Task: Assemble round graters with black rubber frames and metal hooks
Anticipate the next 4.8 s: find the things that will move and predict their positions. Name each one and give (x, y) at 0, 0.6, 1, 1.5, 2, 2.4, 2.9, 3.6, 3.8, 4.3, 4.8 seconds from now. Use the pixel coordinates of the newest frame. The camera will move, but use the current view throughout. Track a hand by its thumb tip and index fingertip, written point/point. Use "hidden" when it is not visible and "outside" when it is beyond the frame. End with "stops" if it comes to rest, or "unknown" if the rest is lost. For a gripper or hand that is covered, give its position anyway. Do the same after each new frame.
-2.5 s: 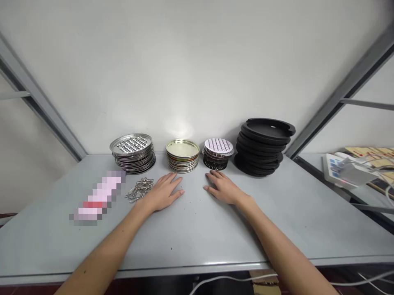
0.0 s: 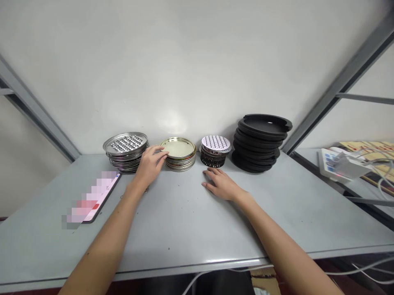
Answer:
gold metal plate: (178, 147) (178, 147) (179, 147) (180, 147) (180, 146) (182, 143) (210, 180) (192, 188) stops
left hand: (165, 156)/(170, 154) (165, 153)/(169, 150) (167, 155)/(171, 154) (167, 154)/(171, 152) (169, 152)/(172, 149) (169, 151)/(175, 149) (189, 188)/(199, 186) (195, 212)/(200, 201) (195, 210)/(198, 195) stops

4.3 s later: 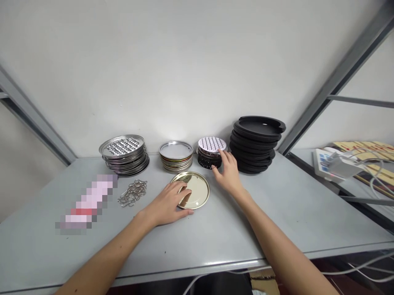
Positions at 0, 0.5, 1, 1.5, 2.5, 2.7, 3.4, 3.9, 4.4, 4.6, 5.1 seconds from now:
gold metal plate: (190, 190) (190, 190) (190, 190) (190, 190) (191, 197) (190, 196) (199, 203) (201, 203) (205, 206) (205, 205) (202, 201)
white perforated disc: (212, 144) (212, 143) (211, 141) (206, 157) (197, 184) (196, 188) (195, 199) (197, 200) (201, 202) stops
left hand: (192, 212)/(193, 195) (192, 212)/(194, 195) (193, 212)/(195, 195) (190, 210)/(192, 191) (175, 187)/(181, 181) (175, 184)/(179, 177) (184, 222)/(184, 177) (186, 221)/(186, 180) (188, 221)/(189, 185) (189, 220)/(189, 185) (189, 219)/(186, 187)
right hand: (214, 165)/(219, 149) (216, 165)/(220, 148) (216, 164)/(219, 146) (216, 161)/(214, 150) (204, 170)/(201, 166) (202, 173)/(199, 169) (197, 180)/(194, 181) (198, 180)/(197, 183) (200, 181)/(198, 184) (200, 183)/(196, 185) (201, 182)/(200, 184)

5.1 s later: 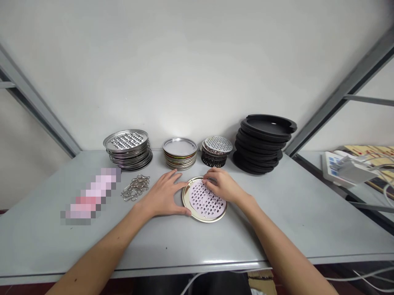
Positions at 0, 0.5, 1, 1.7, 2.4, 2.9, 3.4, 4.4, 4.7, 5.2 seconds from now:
gold metal plate: (204, 199) (204, 200) (205, 200) (205, 200) (201, 197) (200, 197) (198, 197) (194, 193) stops
white perforated disc: (206, 198) (206, 200) (206, 201) (204, 200) (201, 197) (200, 196) (198, 197) (194, 193) stops
left hand: (190, 216)/(189, 184) (190, 218)/(190, 184) (192, 221)/(194, 188) (192, 222)/(194, 186) (192, 222)/(191, 188) (193, 221)/(193, 175) stops
right hand: (205, 180)/(203, 181) (201, 185)/(199, 184) (200, 185)/(198, 185) (199, 186)/(196, 185) (206, 176)/(202, 174) (208, 176)/(206, 180) (205, 180)/(205, 189) (201, 185)/(196, 175) (199, 186)/(195, 175) (198, 186)/(194, 175)

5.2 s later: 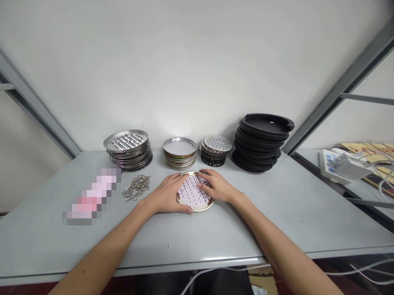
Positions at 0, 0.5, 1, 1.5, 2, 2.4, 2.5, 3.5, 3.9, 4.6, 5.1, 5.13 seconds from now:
silver perforated grater lid: (126, 141) (126, 141) (126, 141) (126, 141) (126, 141) (126, 141) (126, 141) (160, 138) (196, 166) (192, 181) (194, 193) (194, 193)
left hand: (192, 215)/(192, 175) (191, 214)/(191, 174) (190, 215)/(191, 174) (188, 215)/(191, 176) (188, 213)/(191, 177) (138, 153)/(137, 146) (130, 152)/(130, 146) (152, 159)/(156, 157) (171, 170)/(173, 165) (178, 186)/(178, 165) (178, 218)/(184, 175) (179, 218)/(184, 175)
right hand: (199, 184)/(195, 175) (198, 184)/(193, 176) (198, 181)/(193, 178) (200, 176)/(195, 177) (199, 176)/(195, 179) (200, 177)/(194, 178) (200, 177)/(194, 178) (203, 171)/(202, 157) (210, 168)/(212, 155) (204, 170)/(201, 168) (202, 176)/(200, 176) (202, 176)/(200, 176)

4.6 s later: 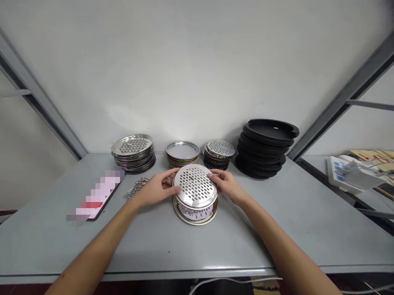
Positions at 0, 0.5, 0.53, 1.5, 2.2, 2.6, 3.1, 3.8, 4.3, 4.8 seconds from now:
gold metal plate: (195, 206) hidden hidden hidden hidden hidden hidden (194, 181) (201, 182) (216, 173)
silver perforated grater lid: (195, 185) (196, 198) (196, 198) (198, 198) (197, 191) (196, 191) (199, 182) (194, 167) hidden hidden
left hand: (181, 190)/(181, 169) (180, 223)/(186, 179) (180, 222)/(187, 179) (185, 221)/(191, 181) (189, 204)/(188, 181) (190, 207)/(188, 183) (187, 191)/(187, 179) (180, 180)/(180, 183) (183, 178)/(186, 180) (175, 178)/(176, 168)
right hand: (207, 174)/(204, 172) (204, 181)/(202, 181) (205, 180)/(203, 181) (205, 184)/(206, 185) (202, 184)/(201, 173) (198, 189)/(200, 174) (211, 171)/(199, 175) (207, 181)/(213, 185) (215, 173)/(204, 168) (222, 176)/(216, 165)

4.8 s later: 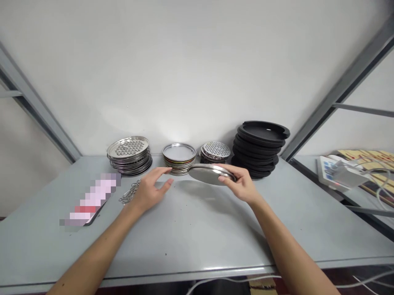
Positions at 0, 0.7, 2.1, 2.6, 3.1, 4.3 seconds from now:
black rubber frame: (263, 131) (263, 131) (279, 123) (224, 166) (203, 202) (172, 175)
left hand: (171, 180)/(172, 170) (180, 201)/(183, 185) (179, 200)/(184, 186) (173, 184)/(171, 161) (174, 188)/(189, 178) (163, 182)/(166, 173)
right hand: (218, 177)/(211, 166) (196, 212)/(187, 199) (299, 122)/(296, 110) (237, 150)/(238, 135) (204, 183)/(194, 176) (205, 217)/(193, 188)

